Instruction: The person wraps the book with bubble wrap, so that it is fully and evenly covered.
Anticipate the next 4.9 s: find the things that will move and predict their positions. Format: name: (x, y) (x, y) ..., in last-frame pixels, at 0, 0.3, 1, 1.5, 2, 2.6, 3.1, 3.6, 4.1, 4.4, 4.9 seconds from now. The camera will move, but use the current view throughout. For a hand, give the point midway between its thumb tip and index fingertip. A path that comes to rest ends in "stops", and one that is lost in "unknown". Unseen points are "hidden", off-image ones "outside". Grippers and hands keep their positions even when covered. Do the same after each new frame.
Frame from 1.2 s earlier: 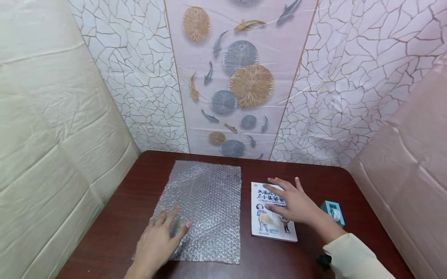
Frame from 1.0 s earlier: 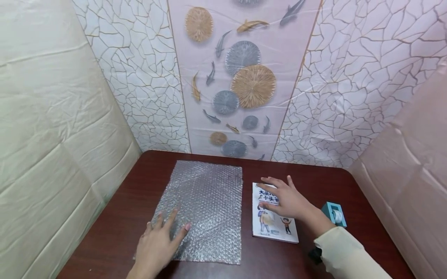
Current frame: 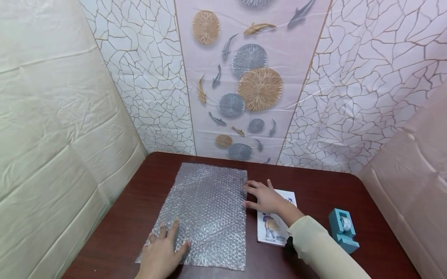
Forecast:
left hand: (190, 229) (190, 234) (184, 242) (185, 242) (185, 242) (184, 241) (180, 237) (177, 234) (174, 232) (173, 231) (170, 230)
right hand: (247, 194) (242, 193) (240, 191) (240, 190) (240, 189) (240, 190) (240, 193) (241, 197) (241, 200) (242, 201) (242, 206)

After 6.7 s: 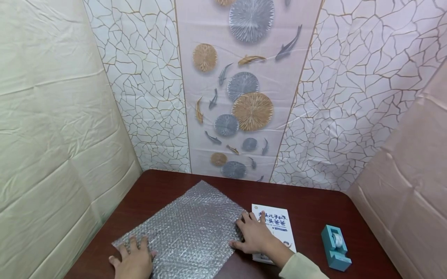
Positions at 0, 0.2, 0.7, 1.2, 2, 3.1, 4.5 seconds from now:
left hand: (156, 244) (154, 243) (152, 243) (151, 243) (149, 242) (161, 230) (205, 216)
right hand: (236, 230) (237, 231) (237, 234) (237, 236) (237, 239) (251, 232) (290, 239)

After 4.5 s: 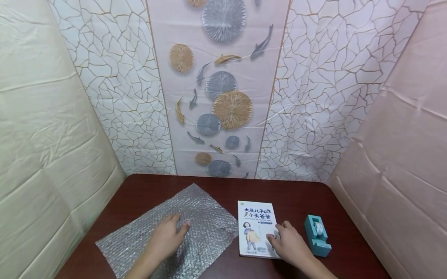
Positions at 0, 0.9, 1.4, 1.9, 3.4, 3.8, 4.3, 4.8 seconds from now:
left hand: (190, 216) (218, 223) (227, 228) (234, 232) (249, 246) (247, 240) (250, 230) (250, 227)

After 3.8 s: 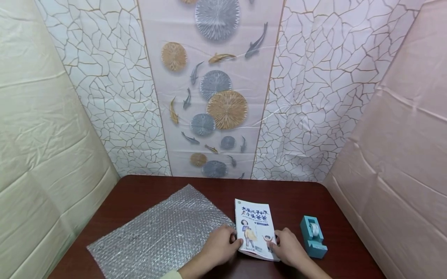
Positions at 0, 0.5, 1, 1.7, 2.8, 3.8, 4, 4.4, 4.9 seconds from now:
white illustrated children's book: (255, 229) (255, 229) (255, 228) (255, 227) (252, 230) (237, 230) (235, 231) (228, 232) (220, 233)
left hand: (242, 242) (245, 232) (245, 229) (242, 229) (235, 234) (220, 230) (217, 230) (211, 230) (204, 230)
right hand: (273, 239) (273, 239) (273, 236) (276, 230) (274, 225) (261, 226) (258, 227) (251, 228) (243, 229)

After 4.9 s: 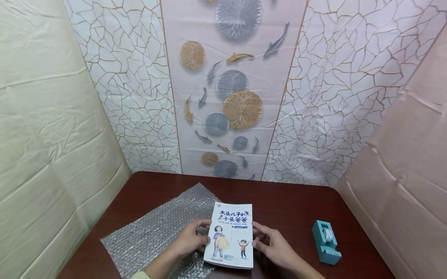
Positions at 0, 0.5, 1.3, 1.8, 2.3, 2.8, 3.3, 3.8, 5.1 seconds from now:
white illustrated children's book: (231, 234) (223, 235) (213, 236) (207, 236) (201, 235) (193, 234) (188, 234) (184, 234) (182, 234)
left hand: (215, 230) (207, 229) (199, 230) (194, 229) (187, 229) (181, 227) (175, 227) (172, 227) (170, 226)
right hand: (255, 231) (247, 232) (238, 234) (232, 234) (224, 235) (216, 237) (210, 237) (207, 237) (204, 236)

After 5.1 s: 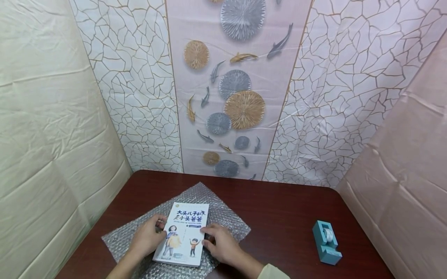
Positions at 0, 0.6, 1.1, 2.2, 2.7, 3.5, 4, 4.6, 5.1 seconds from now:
left hand: (171, 225) (172, 226) (178, 220) (183, 202) (181, 199) (183, 193) (186, 193) (190, 194) (193, 196)

